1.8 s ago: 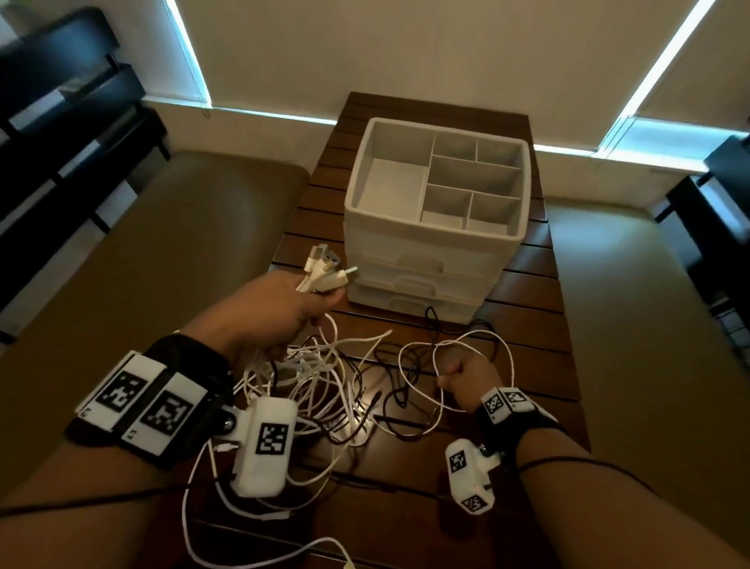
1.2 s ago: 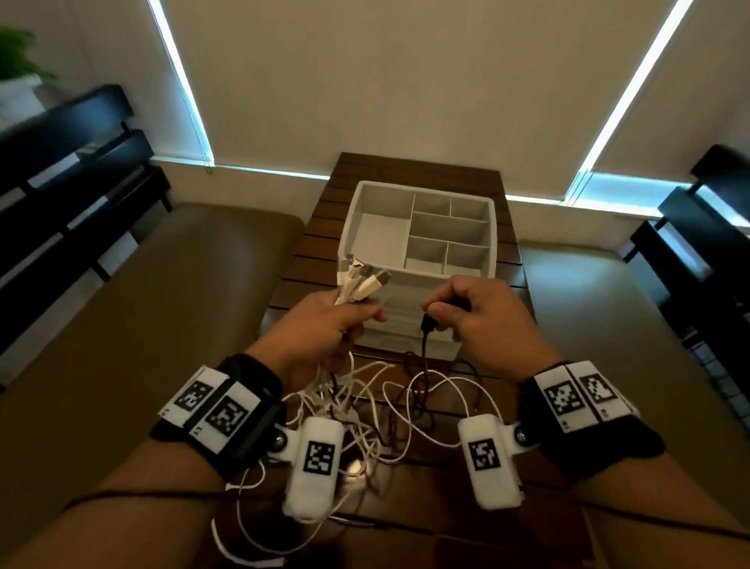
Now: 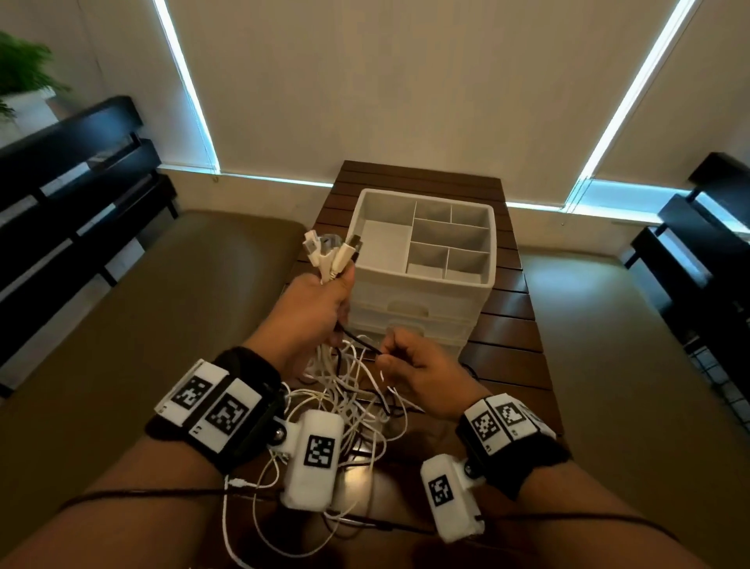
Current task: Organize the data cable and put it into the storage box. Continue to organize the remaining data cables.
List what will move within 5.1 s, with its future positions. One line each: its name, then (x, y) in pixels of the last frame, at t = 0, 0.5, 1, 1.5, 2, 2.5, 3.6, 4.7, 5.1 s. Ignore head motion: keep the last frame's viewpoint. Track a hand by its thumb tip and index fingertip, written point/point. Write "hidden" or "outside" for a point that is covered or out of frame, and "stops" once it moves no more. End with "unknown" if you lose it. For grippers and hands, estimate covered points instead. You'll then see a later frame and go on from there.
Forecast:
bundle of white and black USB cables: (340, 370) (289, 348) (286, 351) (371, 387) (302, 339) (301, 352) (369, 391) (330, 394) (330, 389)
short black USB cable: (361, 343) (335, 319) (345, 360) (390, 373) (297, 323) (296, 330) hidden hidden hidden
long black USB cable: hidden hidden (460, 391) (448, 382) (384, 280) (421, 284) (442, 369) (377, 498) (363, 486)
thin white charging cable: (434, 410) (434, 410) (434, 410) (434, 410) (434, 410) (434, 410) (434, 410) (434, 410) (429, 385)
left hand: (355, 263)/(349, 298) (311, 239)/(294, 245) (292, 215)/(296, 241) (436, 317)/(424, 324) (310, 213)/(298, 225) (320, 235)/(312, 240) (421, 333)/(416, 327) (362, 346)/(348, 339) (353, 335)/(349, 338)
right hand: (373, 358)/(379, 362) (425, 352)/(427, 357) (437, 430)/(440, 443) (411, 334)/(408, 330) (443, 345)/(448, 350) (483, 274)/(480, 272) (417, 308)/(406, 306) (495, 402)/(496, 385) (412, 382)/(404, 367)

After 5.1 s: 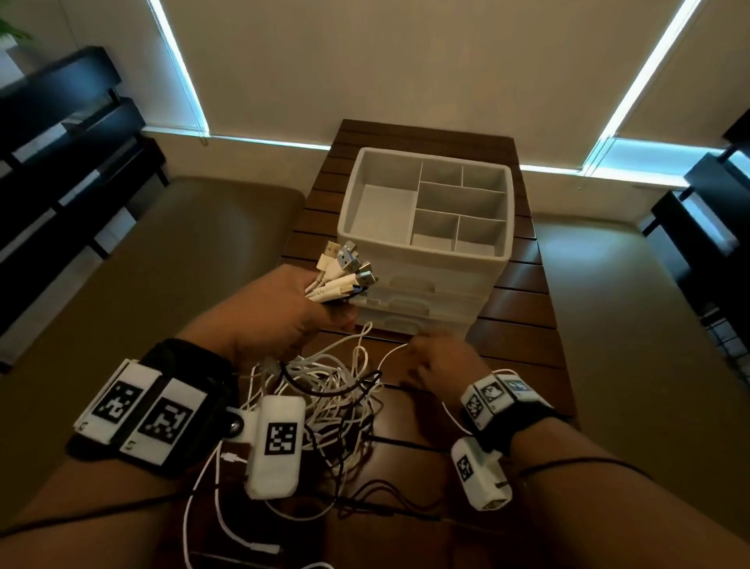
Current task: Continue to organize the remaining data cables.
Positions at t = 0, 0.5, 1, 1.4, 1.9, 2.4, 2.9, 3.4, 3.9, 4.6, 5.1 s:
bundle of white and black USB cables: (325, 381) (318, 363) (331, 366) (361, 360) (366, 378) (312, 314) (371, 347) (320, 225) (330, 259) (397, 278) (428, 355)
long black USB cable: (363, 487) (359, 415) (367, 430) (390, 439) (400, 480) (417, 550) (440, 512) (420, 452) (424, 469) hidden hidden
thin white charging cable: (445, 405) (473, 355) (516, 377) hidden hidden hidden hidden hidden outside hidden hidden
left hand: (351, 320)/(346, 323) (352, 300)/(347, 305) (356, 288)/(350, 300) (387, 279)/(369, 286) (387, 210)/(373, 251) (439, 89)/(413, 93) (450, 245)/(443, 247) (311, 84)/(290, 66) (375, 92)/(349, 111) (394, 103)/(381, 178) (463, 227)/(478, 225)
right hand: (417, 364)/(409, 348) (400, 359)/(394, 349) (407, 358)/(405, 344) (415, 284)/(412, 285) (390, 323)/(399, 333) (462, 260)/(468, 287) (463, 251)/(461, 255) (490, 377)/(491, 397) (533, 356)/(523, 320) (378, 293)/(379, 302) (452, 208)/(482, 38)

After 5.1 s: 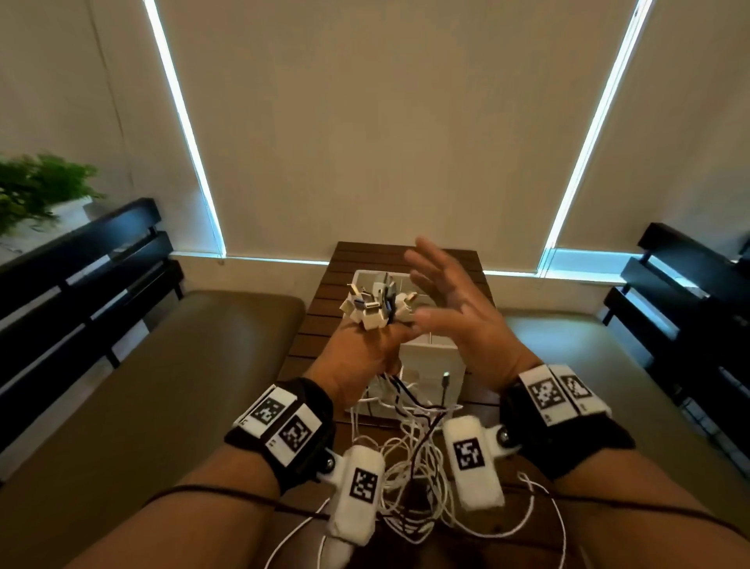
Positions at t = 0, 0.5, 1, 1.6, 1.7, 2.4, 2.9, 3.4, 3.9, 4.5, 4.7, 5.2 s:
bundle of white and black USB cables: (404, 405) (409, 418) (411, 422) (395, 348) (394, 351) (382, 333) (377, 318) (394, 336) (401, 316) (353, 313) (348, 331) (416, 342)
left hand: (419, 325)/(425, 325) (425, 352)/(428, 341) (423, 358)/(431, 355) (379, 263)/(386, 290) (363, 265)/(375, 290) (294, 182)/(293, 226) (241, 139)/(244, 194) (355, 163)/(336, 208) (416, 201)/(401, 235) (286, 153)/(268, 189) (363, 237)/(342, 243) (406, 357)/(406, 346)
right hand: (406, 317)/(414, 242) (375, 316)/(368, 304) (380, 293)/(362, 299) (391, 360)/(388, 337) (391, 359)/(391, 338) (403, 396)/(409, 396) (437, 423)/(452, 415) (474, 422)/(468, 327) (367, 334)/(373, 327) (413, 378)/(415, 380) (408, 366)/(408, 366) (397, 353)/(393, 345)

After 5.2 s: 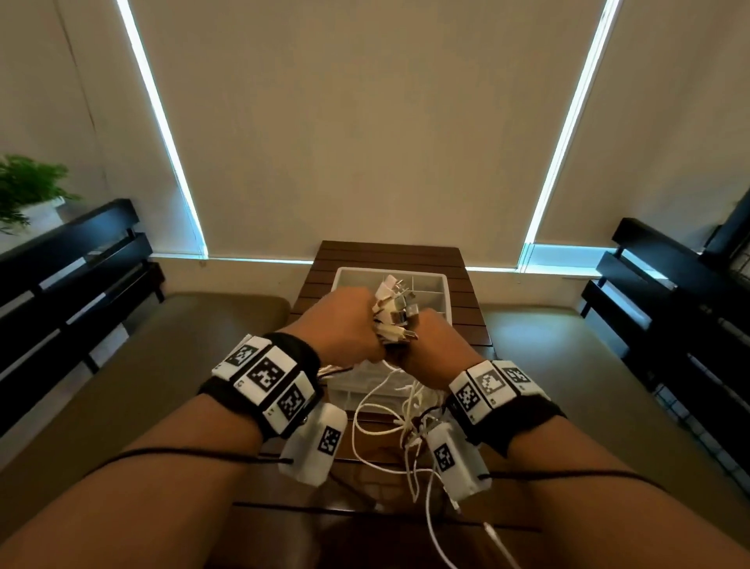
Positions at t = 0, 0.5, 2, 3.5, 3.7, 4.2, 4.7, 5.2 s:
bundle of white and black USB cables: (396, 334) (399, 311) (350, 256) (334, 263) (328, 265) (323, 261) (369, 295) (404, 280)
left hand: (386, 349)/(386, 338) (366, 289)/(362, 295) (313, 210)/(307, 207) (302, 223)/(295, 220) (293, 224)/(285, 222) (282, 217)/(273, 217) (348, 254)/(347, 247) (389, 233)/(362, 233)
right hand: (379, 345)/(375, 338) (406, 349)/(401, 342) (451, 384)/(467, 390) (487, 404)/(480, 401) (487, 404)/(479, 407) (507, 403)/(495, 414) (472, 383)/(474, 400) (394, 317)/(396, 316)

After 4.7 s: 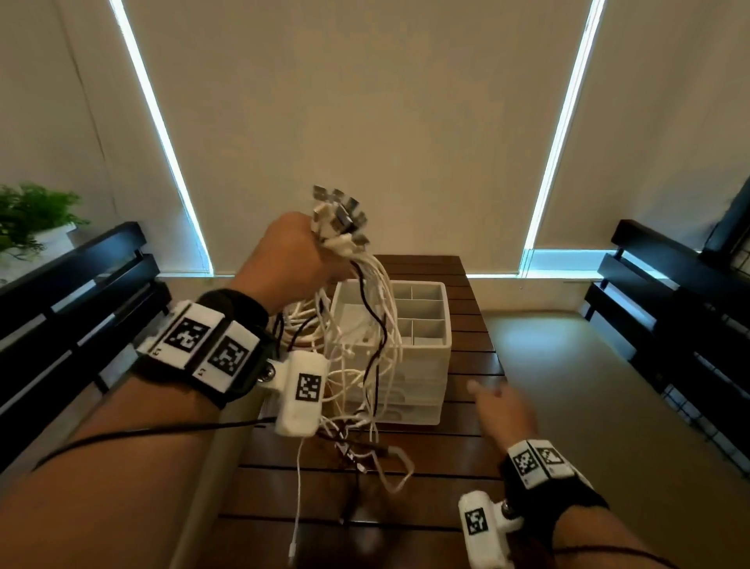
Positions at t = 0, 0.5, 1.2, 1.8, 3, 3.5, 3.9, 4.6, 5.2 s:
bundle of white and black USB cables: (363, 305) (396, 289) (358, 255) (347, 235) (368, 262) (363, 256) (399, 340) (349, 378) (385, 384)
left hand: (343, 267)/(340, 260) (378, 246)/(354, 246) (309, 192)/(309, 187) (290, 162)/(285, 151) (330, 200)/(328, 200) (320, 199)/(318, 190) (396, 307)/(384, 300) (311, 219)/(304, 245) (387, 276)/(380, 302)
right hand: (470, 387)/(473, 404) (389, 325)/(390, 324) (419, 440)/(421, 430) (448, 483)/(462, 468) (406, 399)/(405, 406) (424, 491)/(418, 433) (380, 328)/(383, 278) (417, 462)/(406, 414) (387, 408)/(391, 392)

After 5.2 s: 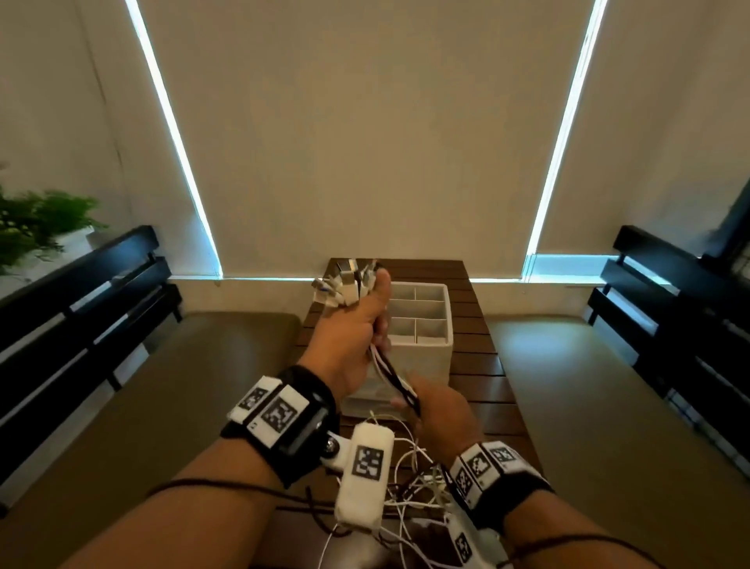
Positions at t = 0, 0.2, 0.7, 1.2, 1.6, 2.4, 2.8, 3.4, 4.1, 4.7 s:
bundle of white and black USB cables: (390, 375) (386, 429) (407, 449) (410, 453) (414, 458) (413, 451) (416, 452) (417, 453) (420, 445) (423, 460)
left hand: (392, 274)/(386, 298) (398, 307)/(393, 314) (432, 364)/(443, 360) (430, 368)/(442, 356) (436, 365)/(445, 362) (448, 374)/(434, 350) (441, 367)/(439, 364) (444, 377)/(445, 367) (446, 366)/(449, 349) (447, 377)/(446, 350)
right hand: (391, 400)/(396, 385) (385, 411)/(402, 333) (371, 345)/(365, 312) (374, 346)/(365, 322) (377, 344)/(369, 324) (420, 341)/(424, 334) (410, 371)/(400, 348) (414, 369)/(412, 357) (433, 376)/(421, 339) (422, 337)/(408, 331)

